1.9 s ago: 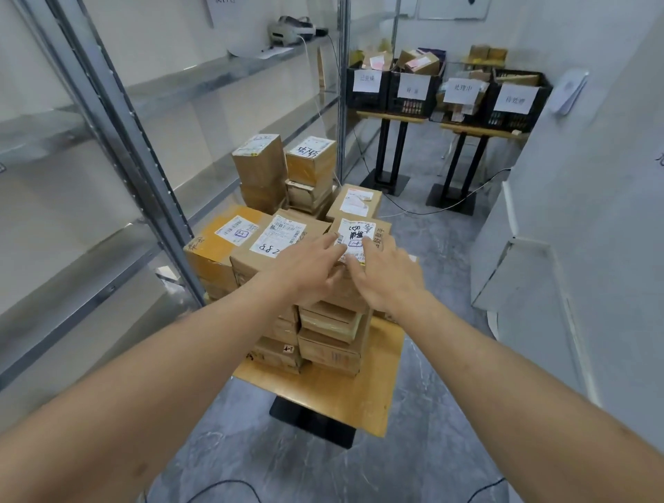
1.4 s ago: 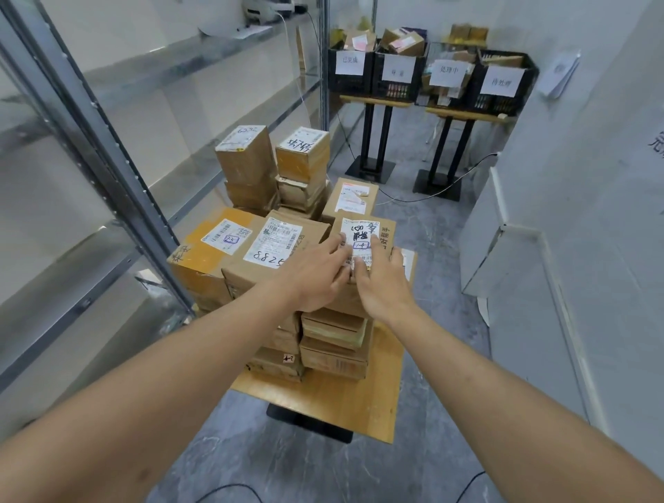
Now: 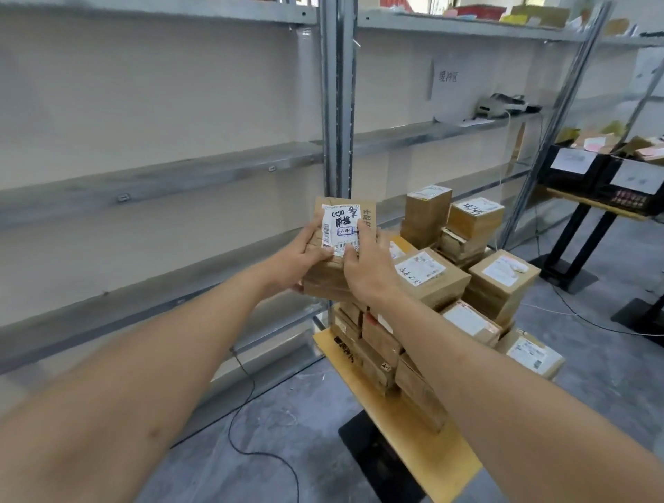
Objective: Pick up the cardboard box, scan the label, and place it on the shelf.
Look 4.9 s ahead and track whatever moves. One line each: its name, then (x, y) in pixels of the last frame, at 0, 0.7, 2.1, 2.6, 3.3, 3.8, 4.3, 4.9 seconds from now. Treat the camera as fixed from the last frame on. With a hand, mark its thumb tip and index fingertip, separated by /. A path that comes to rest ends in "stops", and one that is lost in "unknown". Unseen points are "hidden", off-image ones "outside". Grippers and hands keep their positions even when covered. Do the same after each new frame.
cardboard box with handwritten label: (341, 244) (145, 294) (184, 349) (188, 342) (186, 339) (183, 343) (177, 356) (150, 362)
black corded barcode scanner: hidden hidden (210, 324) (210, 324) (214, 328) (214, 329) (202, 337) (169, 332)
left hand: (331, 247)/(324, 210) (135, 295)/(128, 264) (177, 354)/(168, 339) (184, 349)/(173, 334) (183, 347)/(173, 333) (180, 353)/(169, 336) (173, 366)/(162, 349) (143, 375)/(129, 351)
right hand: (349, 240)/(360, 216) (155, 282)/(176, 270) (195, 330)/(203, 323) (207, 332)/(213, 324) (213, 330)/(214, 319) (211, 334)/(214, 324) (195, 337)/(204, 327) (163, 331)/(173, 324)

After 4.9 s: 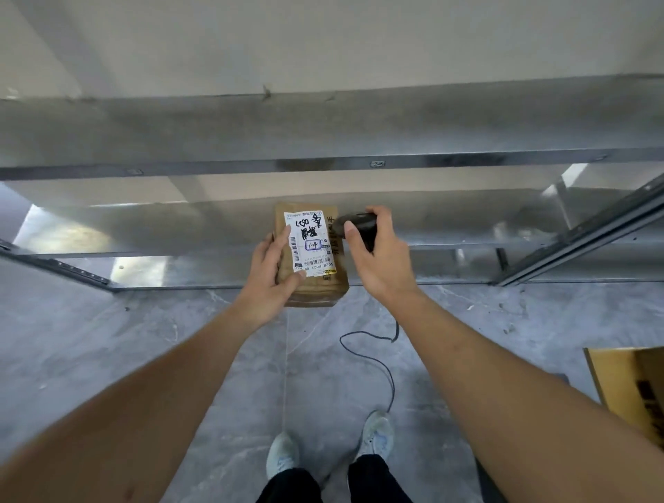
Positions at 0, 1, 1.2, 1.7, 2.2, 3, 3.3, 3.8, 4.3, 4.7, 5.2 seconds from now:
cardboard box with handwritten label: (311, 252) outside outside outside outside outside outside outside outside outside outside
black corded barcode scanner: (357, 228) (15, 77) outside hidden hidden outside outside outside outside outside outside
left hand: (300, 272)/(289, 225) (15, 190)/outside outside outside outside outside outside outside outside outside outside
right hand: (350, 224)/(364, 212) outside/(2, 4) outside unknown

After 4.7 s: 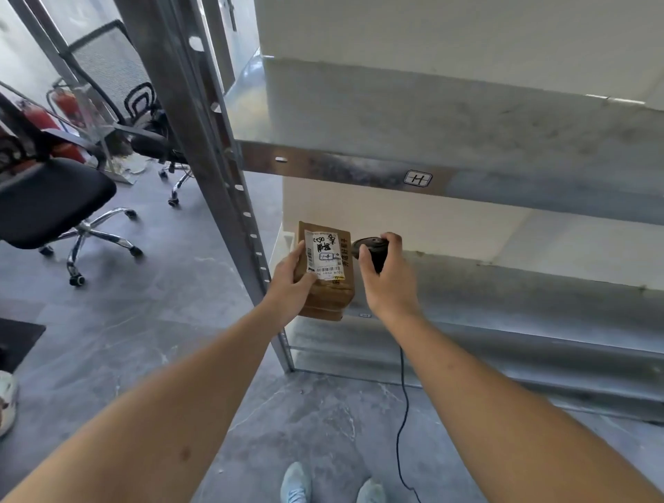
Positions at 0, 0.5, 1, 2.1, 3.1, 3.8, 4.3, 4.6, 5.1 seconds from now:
cardboard box with handwritten label: (325, 268) (319, 256) (312, 248) (310, 253) hidden hidden hidden hidden hidden
black corded barcode scanner: (371, 251) (371, 253) (376, 249) (482, 265) outside hidden hidden hidden hidden
left hand: (313, 272)/(305, 243) (348, 281)/(333, 242) (338, 266)/(327, 232) (421, 280)/(414, 251) outside unknown
right hand: (365, 246)/(381, 238) (367, 247)/(383, 239) (372, 243)/(387, 236) (475, 259)/(497, 248) outside unknown

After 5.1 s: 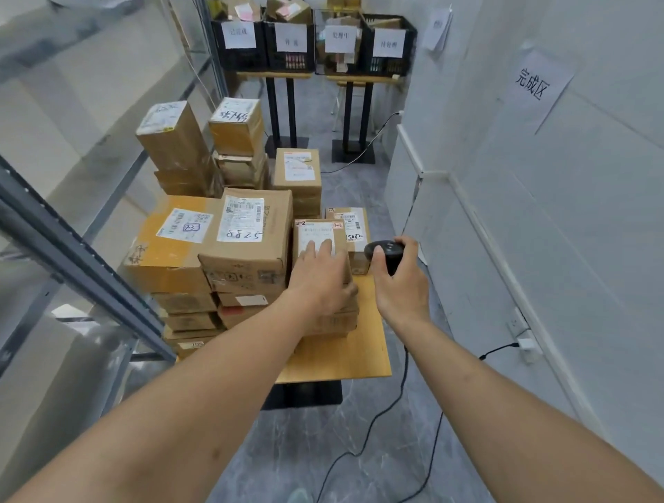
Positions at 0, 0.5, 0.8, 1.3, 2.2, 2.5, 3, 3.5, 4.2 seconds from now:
flat cardboard box with red-cornered label: (321, 249) (322, 251) (327, 257) (336, 277) (357, 286) (379, 279) (402, 277) (325, 373) hidden
black corded barcode scanner: (385, 253) (380, 234) (385, 236) (395, 248) (402, 258) (432, 254) (486, 251) (451, 361) hidden
left hand: (356, 282)/(341, 253) (365, 274)/(339, 238) (373, 284)/(340, 251) (355, 281)/(323, 264) (360, 308)/(323, 268) (377, 309)/(347, 255) (405, 309)/(370, 250) (341, 426)/(252, 399) unknown
right hand: (381, 247)/(393, 243) (376, 230)/(385, 226) (382, 231)/(388, 223) (392, 243)/(396, 233) (404, 252)/(408, 245) (439, 243)/(442, 241) (500, 235)/(493, 230) (474, 352)/(449, 311) unknown

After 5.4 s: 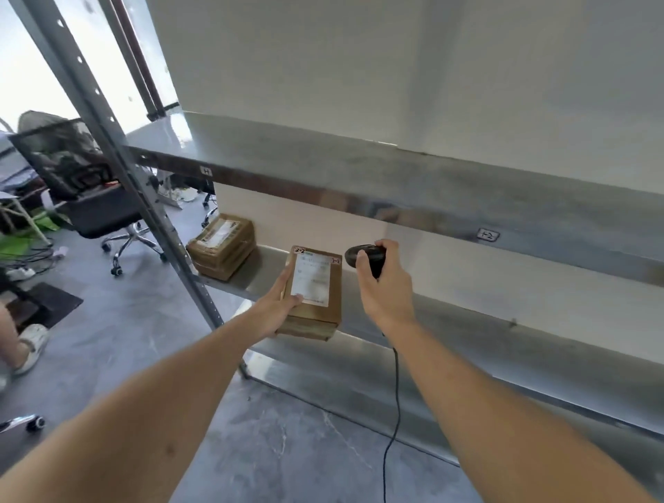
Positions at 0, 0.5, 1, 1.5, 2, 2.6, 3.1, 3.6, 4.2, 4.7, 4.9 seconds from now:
flat cardboard box with red-cornered label: (312, 290) (287, 277) (290, 273) (283, 267) (270, 264) (268, 259) (268, 259) (268, 259) hidden hidden hidden
black corded barcode scanner: (366, 257) (310, 237) (300, 235) (297, 235) (290, 236) (303, 242) (376, 293) outside hidden hidden hidden
left hand: (299, 291)/(291, 258) (263, 264)/(261, 237) (262, 259)/(265, 237) (274, 269)/(283, 244) (262, 265)/(272, 242) (277, 263)/(286, 237) (340, 302)/(349, 279) outside/(586, 493) unknown
right hand: (364, 253)/(374, 244) (307, 231)/(320, 228) (297, 229)/(311, 229) (294, 228)/(309, 228) (287, 230)/(301, 229) (298, 238)/(315, 236) (371, 285)/(394, 284) outside unknown

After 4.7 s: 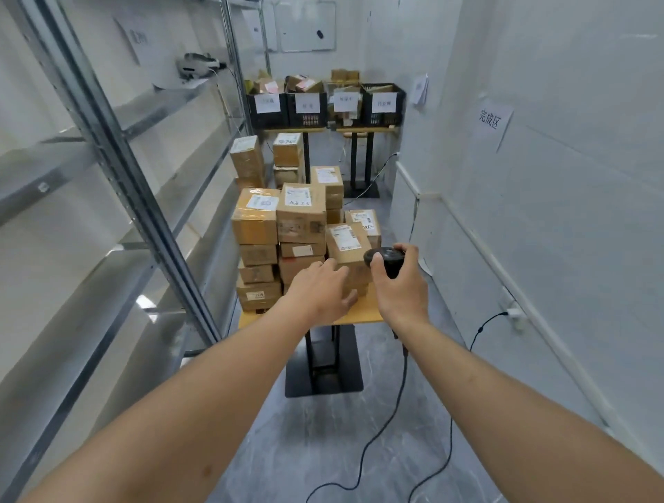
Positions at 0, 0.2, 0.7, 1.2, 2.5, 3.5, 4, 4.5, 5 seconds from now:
wide cardboard box with barcode label: (349, 249) (349, 249) (349, 249) (348, 247) (353, 260) (369, 254) (389, 234) (392, 230) (342, 258)
black corded barcode scanner: (385, 259) (402, 245) (398, 231) (385, 230) (388, 231) (390, 229) (422, 198) (442, 190) (405, 207)
left hand: (357, 291)/(344, 275) (378, 272)/(366, 259) (377, 254)/(367, 247) (365, 255)/(360, 246) (351, 258)/(338, 246) (365, 263)/(345, 250) (388, 241)/(369, 219) (409, 241)/(383, 216) (366, 276)/(331, 259)
right hand: (380, 253)/(393, 246) (396, 239)/(406, 235) (395, 227)/(401, 225) (381, 227)/(388, 226) (385, 227)/(389, 225) (389, 225)/(393, 224) (422, 192)/(426, 192) (445, 182)/(442, 181) (407, 201)/(403, 195)

